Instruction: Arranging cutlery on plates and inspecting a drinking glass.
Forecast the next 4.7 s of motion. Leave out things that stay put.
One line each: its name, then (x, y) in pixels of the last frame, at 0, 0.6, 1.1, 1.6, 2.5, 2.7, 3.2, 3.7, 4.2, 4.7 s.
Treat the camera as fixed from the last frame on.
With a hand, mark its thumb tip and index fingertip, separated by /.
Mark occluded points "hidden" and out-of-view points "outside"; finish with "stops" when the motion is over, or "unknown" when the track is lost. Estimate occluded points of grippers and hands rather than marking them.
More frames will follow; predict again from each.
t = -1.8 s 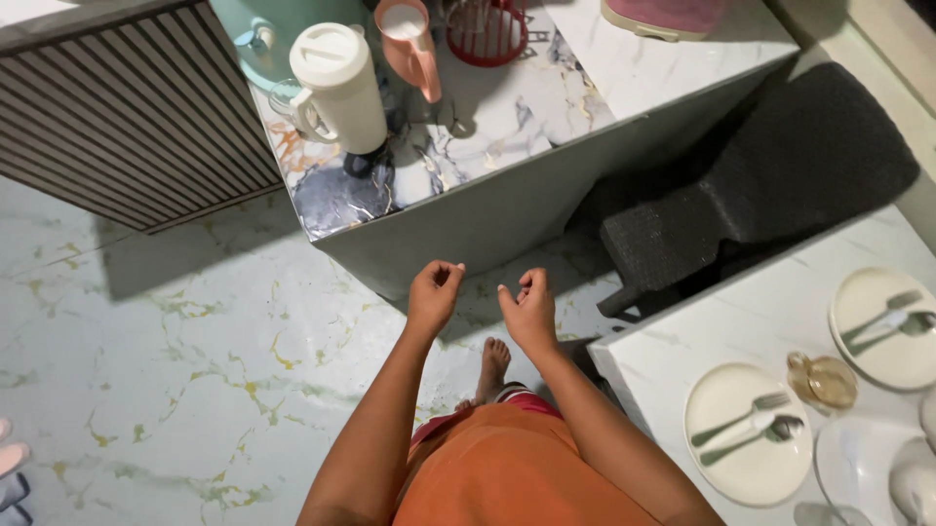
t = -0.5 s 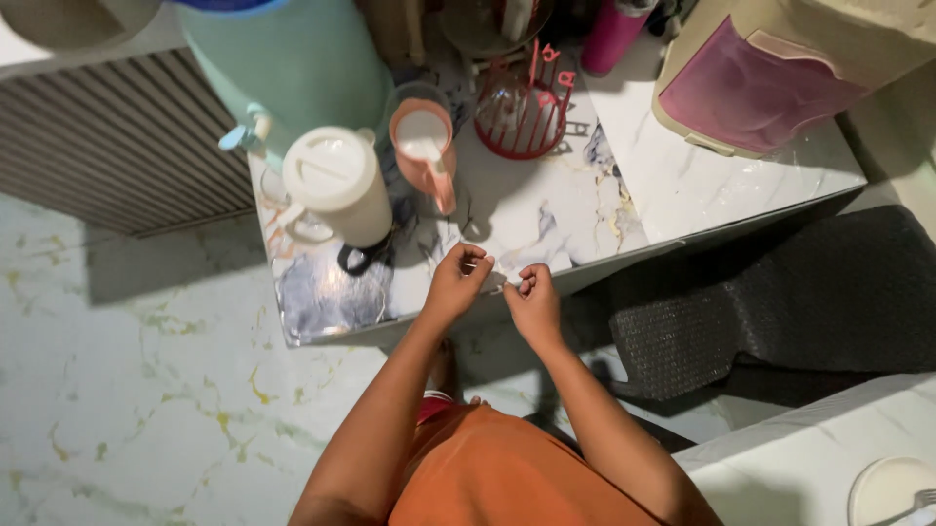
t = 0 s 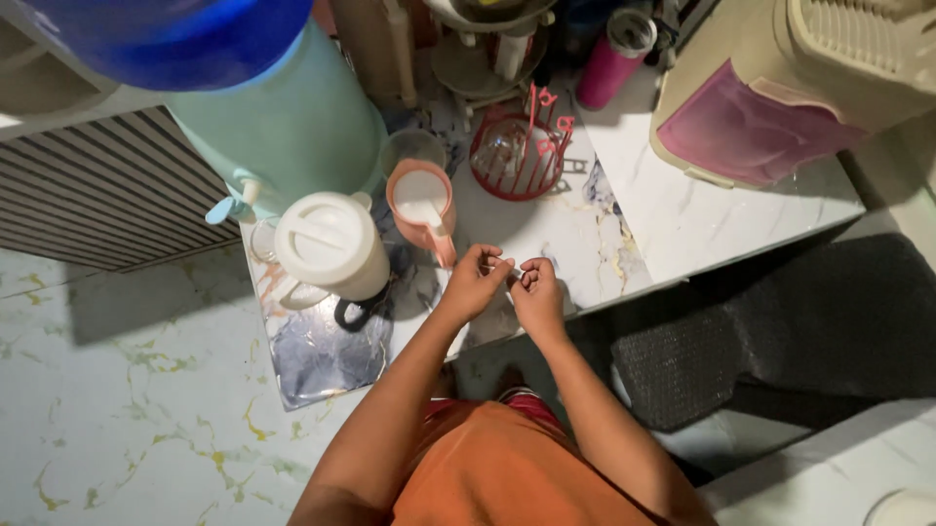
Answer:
amber glass mug: (500, 149) (500, 149) (497, 159) (502, 170) (519, 156) (528, 168) (544, 217) (540, 253) (546, 266) (572, 297)
left hand: (510, 263)/(500, 253) (512, 188)/(481, 175) (501, 141)/(461, 119) (525, 155)/(512, 173) (527, 158)/(516, 152) (531, 177)/(522, 163) (558, 247)/(524, 175) (581, 291)/(534, 214) (599, 303)/(562, 232) (636, 340)/(603, 280)
right hand: (511, 277)/(524, 269) (513, 200)/(513, 184) (502, 191)/(499, 169) (519, 191)/(519, 180) (553, 160)/(545, 161) (576, 145)/(528, 152) (579, 193)/(533, 194) (583, 241)/(531, 242) (598, 284)/(590, 298) (647, 308)/(637, 332)

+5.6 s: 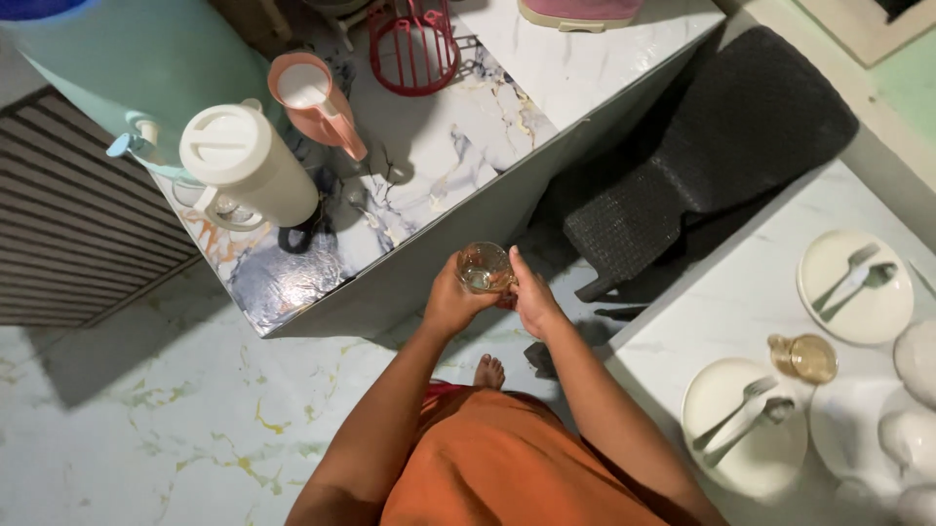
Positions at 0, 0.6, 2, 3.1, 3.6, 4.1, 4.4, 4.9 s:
amber glass mug: (484, 267) (434, 322) outside outside outside outside outside outside
left hand: (501, 293)/(480, 255) (446, 353)/(427, 310) outside outside outside outside outside outside
right hand: (516, 251)/(493, 269) (464, 308)/(448, 328) outside outside outside outside outside outside

